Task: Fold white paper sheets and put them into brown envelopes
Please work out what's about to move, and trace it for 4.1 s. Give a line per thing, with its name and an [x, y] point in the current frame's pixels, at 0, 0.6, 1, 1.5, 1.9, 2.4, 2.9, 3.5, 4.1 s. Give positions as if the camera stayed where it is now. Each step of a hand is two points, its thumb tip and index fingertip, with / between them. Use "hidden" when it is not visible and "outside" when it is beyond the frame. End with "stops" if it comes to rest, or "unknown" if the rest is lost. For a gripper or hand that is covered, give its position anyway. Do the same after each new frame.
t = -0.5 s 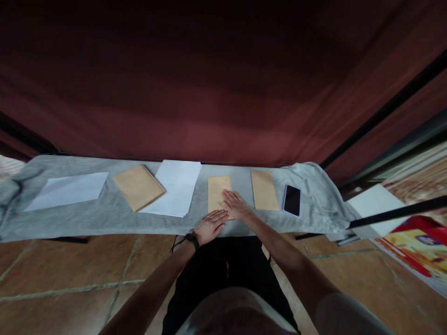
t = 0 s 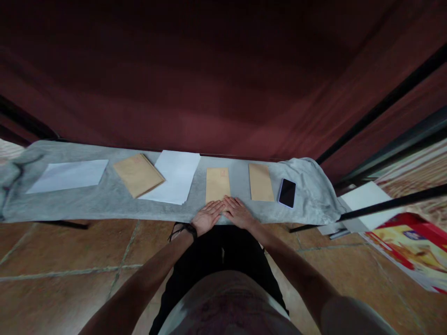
left hand: [220, 216]/[225, 206] [221, 204]/[226, 198] [230, 187]/[232, 176] [227, 197]/[230, 188] [220, 211]/[224, 202] [214, 213]/[221, 205] [215, 220]/[215, 206] [220, 223]/[220, 207] [217, 224]/[218, 207]

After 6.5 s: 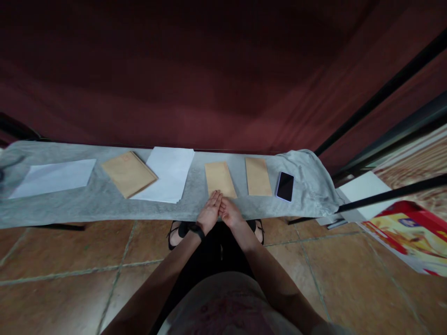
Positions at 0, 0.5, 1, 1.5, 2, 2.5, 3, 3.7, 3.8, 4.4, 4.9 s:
left hand: [215, 209]/[223, 195] [216, 211]/[221, 199] [224, 189]/[226, 179] [229, 175]/[228, 165] [227, 187]/[229, 178] [225, 206]/[230, 195] [222, 219]/[226, 204] stops
right hand: [217, 195]/[213, 196] [224, 211]/[222, 198] [221, 213]/[223, 198] [221, 213]/[222, 197] [223, 211]/[222, 199] [228, 207]/[226, 197] [223, 200]/[218, 193] [219, 176]/[221, 167] [216, 176]/[219, 166] [207, 183]/[208, 173] [219, 188]/[222, 178]

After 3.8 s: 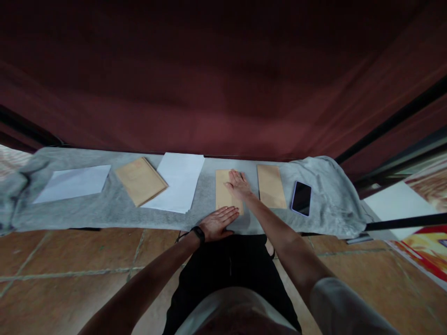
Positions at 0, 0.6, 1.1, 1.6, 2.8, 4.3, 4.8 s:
left hand: [232, 235]/[240, 216] [230, 232]/[238, 216] [231, 232]/[237, 216] [232, 230]/[237, 215] [239, 215]/[239, 199] [238, 219]/[240, 204] [228, 227]/[232, 212]
right hand: [227, 184]/[230, 173] [218, 191]/[218, 181] [230, 197]/[233, 187] [234, 223]/[236, 207] [235, 233]/[236, 216] [238, 230]/[237, 214] [226, 220]/[230, 206]

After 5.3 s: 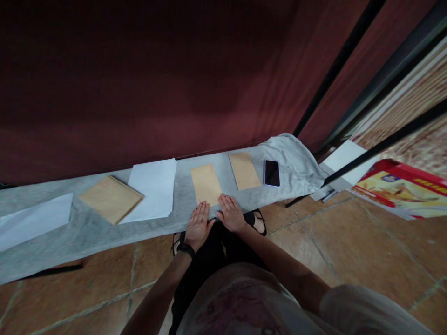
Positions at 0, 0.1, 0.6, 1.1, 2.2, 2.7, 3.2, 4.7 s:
left hand: [213, 220]/[208, 206] [212, 219]/[207, 206] [217, 190]/[215, 181] [219, 189]/[218, 180] [216, 219]/[214, 206] [212, 207]/[217, 202] [214, 198]/[214, 197] [222, 194]/[221, 187]
right hand: [217, 213]/[219, 199] [217, 213]/[219, 199] [216, 214]/[219, 199] [217, 214]/[219, 199] [214, 204]/[218, 191] [224, 197]/[220, 194] [221, 191]/[214, 190] [219, 216]/[215, 206]

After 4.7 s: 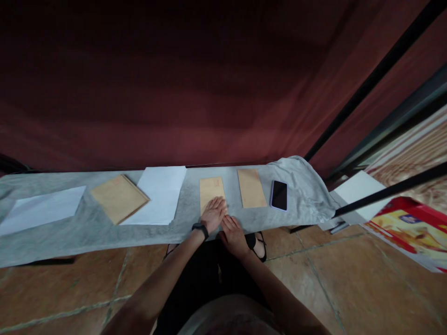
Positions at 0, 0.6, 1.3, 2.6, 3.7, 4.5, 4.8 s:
brown envelope: [212, 198] [213, 199] [213, 198] [213, 199] [220, 189] [214, 202] [214, 200]
left hand: [227, 209]/[226, 202] [225, 196]/[225, 187] [222, 231]/[219, 215] [215, 229]/[217, 218] [218, 212]/[217, 207] [211, 218]/[207, 212] [223, 205]/[223, 195]
right hand: [221, 233]/[218, 220] [223, 233]/[217, 218] [222, 233]/[218, 220] [219, 218]/[219, 207] [225, 208]/[221, 211] [222, 232]/[218, 219] [222, 231]/[219, 218]

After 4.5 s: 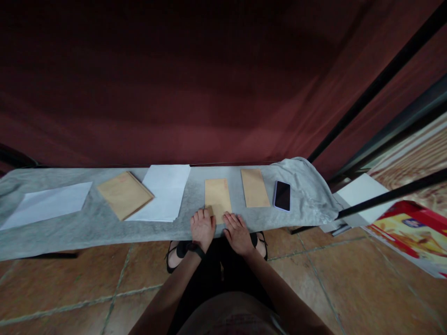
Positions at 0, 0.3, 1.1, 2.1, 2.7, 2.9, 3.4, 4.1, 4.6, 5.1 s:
brown envelope: [218, 200] [218, 198] [218, 198] [219, 200] [225, 196] [244, 191] [258, 188] stops
left hand: [215, 216]/[211, 210] [227, 204]/[227, 194] [225, 214]/[229, 203] [213, 215]/[212, 215] [228, 219]/[225, 214] [238, 215]/[234, 211] [224, 221]/[223, 220] [223, 222]/[222, 222] [204, 220]/[205, 217] [180, 213]/[175, 210]
right hand: [225, 230]/[222, 217] [225, 229]/[223, 216] [226, 229]/[223, 218] [230, 215]/[231, 212] [242, 215]/[241, 216] [247, 212]/[246, 218] [257, 202]/[258, 206] [256, 201]/[257, 207] [256, 204]/[254, 210] [246, 214]/[241, 212]

